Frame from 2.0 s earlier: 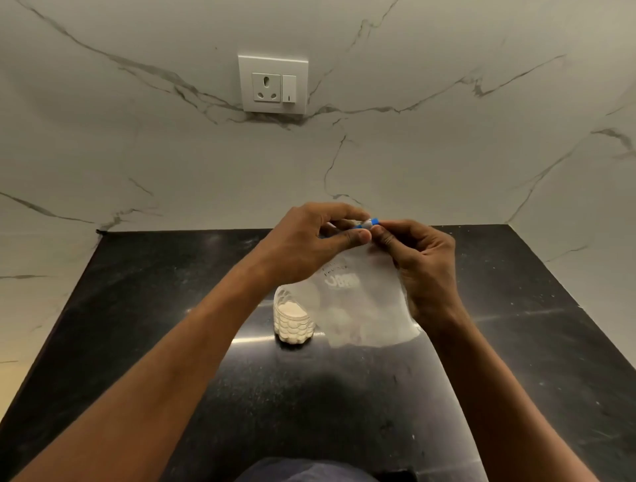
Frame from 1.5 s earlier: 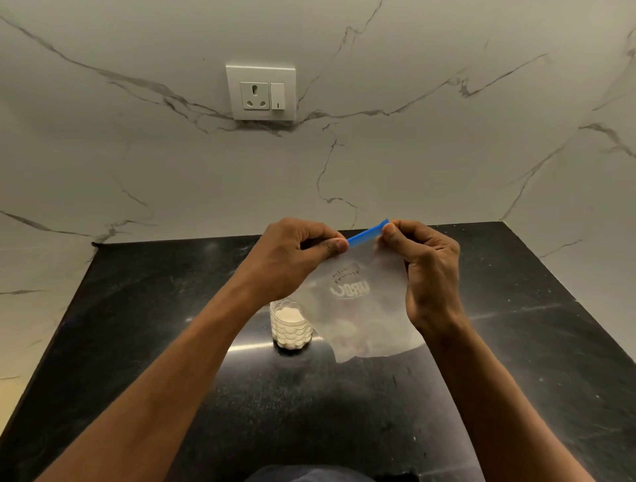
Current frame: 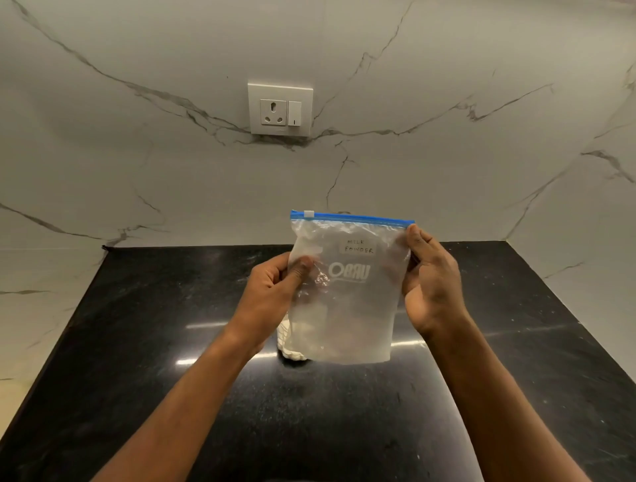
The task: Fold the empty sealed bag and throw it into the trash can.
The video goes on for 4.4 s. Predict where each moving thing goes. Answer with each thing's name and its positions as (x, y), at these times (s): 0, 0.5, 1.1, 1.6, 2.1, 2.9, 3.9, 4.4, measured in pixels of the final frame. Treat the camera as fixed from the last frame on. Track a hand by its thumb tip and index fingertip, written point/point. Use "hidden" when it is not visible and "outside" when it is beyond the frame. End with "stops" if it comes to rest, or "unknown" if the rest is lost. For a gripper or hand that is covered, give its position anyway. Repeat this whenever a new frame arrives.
clear zip bag with blue seal: (347, 288) (336, 294) (323, 280) (339, 285) (340, 290) (310, 306) (319, 317) (320, 331)
left hand: (308, 256)/(321, 252) (317, 320)/(312, 267) (271, 303)/(282, 287) (294, 315)/(307, 289) (318, 282)/(313, 269) (308, 293)/(326, 281) (319, 312)/(317, 291) (302, 315)/(307, 320)
right hand: (407, 229)/(393, 235) (362, 290)/(359, 270) (383, 296)/(364, 276) (359, 296)/(353, 270) (344, 288)/(360, 271) (312, 310)/(317, 279) (334, 321)/(329, 295) (346, 324)/(336, 333)

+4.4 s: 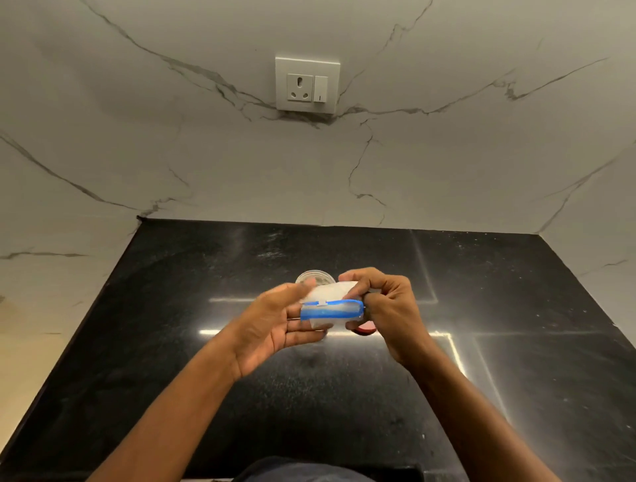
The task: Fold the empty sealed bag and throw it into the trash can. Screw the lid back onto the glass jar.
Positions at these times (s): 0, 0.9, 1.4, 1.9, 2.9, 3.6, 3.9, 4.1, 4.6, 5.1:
clear zip bag with blue seal: (332, 303) (105, 391) outside (80, 472) hidden hidden hidden hidden hidden hidden
red jar lid: (365, 326) (365, 326) (365, 326) (365, 326) (365, 326) (365, 326) (365, 326) (359, 315) (368, 276) (317, 289)
left hand: (315, 285)/(321, 292) (48, 403)/(58, 398) outside outside outside (157, 386)/(162, 370) (297, 341)/(269, 293) (328, 333)/(299, 281) (333, 325)/(309, 288) (330, 323)/(309, 285)
right hand: (358, 299)/(347, 304) (120, 392)/(116, 387) outside (82, 479)/(90, 477) outside (244, 389)/(243, 384) (346, 348)/(346, 333) (352, 329)/(355, 294) (360, 276)/(371, 264) (310, 311)/(306, 272)

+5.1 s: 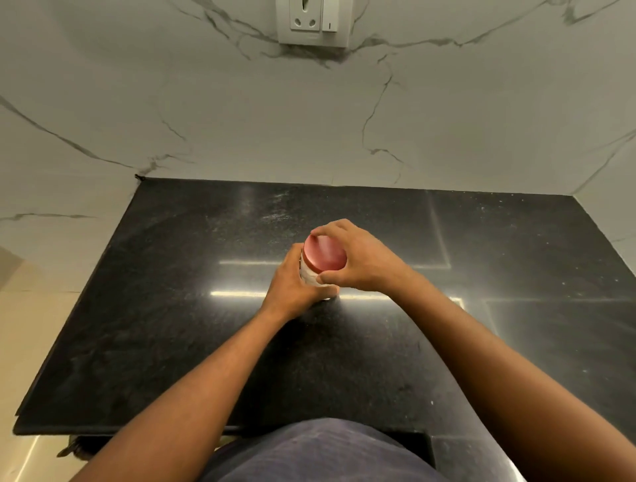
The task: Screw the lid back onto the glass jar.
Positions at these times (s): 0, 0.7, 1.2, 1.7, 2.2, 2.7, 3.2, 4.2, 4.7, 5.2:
right hand: (318, 277)/(313, 235) (334, 273)/(295, 258) (321, 279)/(297, 237) (335, 280)/(300, 244) (319, 279)/(299, 240) (334, 270)/(295, 244) (299, 264)/(325, 238) (307, 244)/(341, 238) (302, 248)/(345, 248) (303, 269)/(322, 245)

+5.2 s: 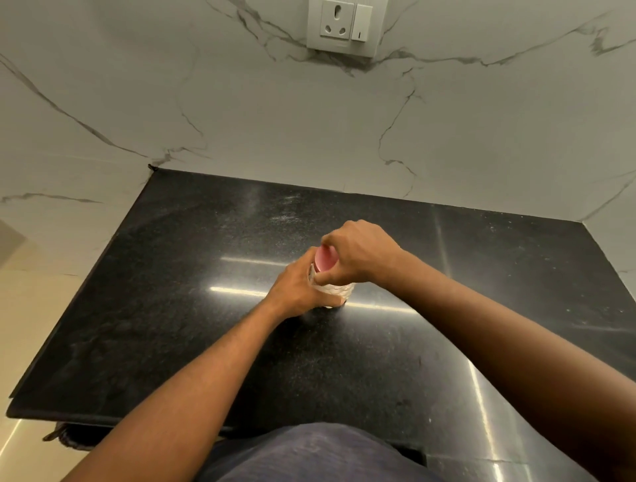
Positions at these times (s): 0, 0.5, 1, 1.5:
right hand: (311, 274)/(332, 252) (324, 278)/(318, 245) (313, 284)/(317, 233) (313, 276)/(342, 221)

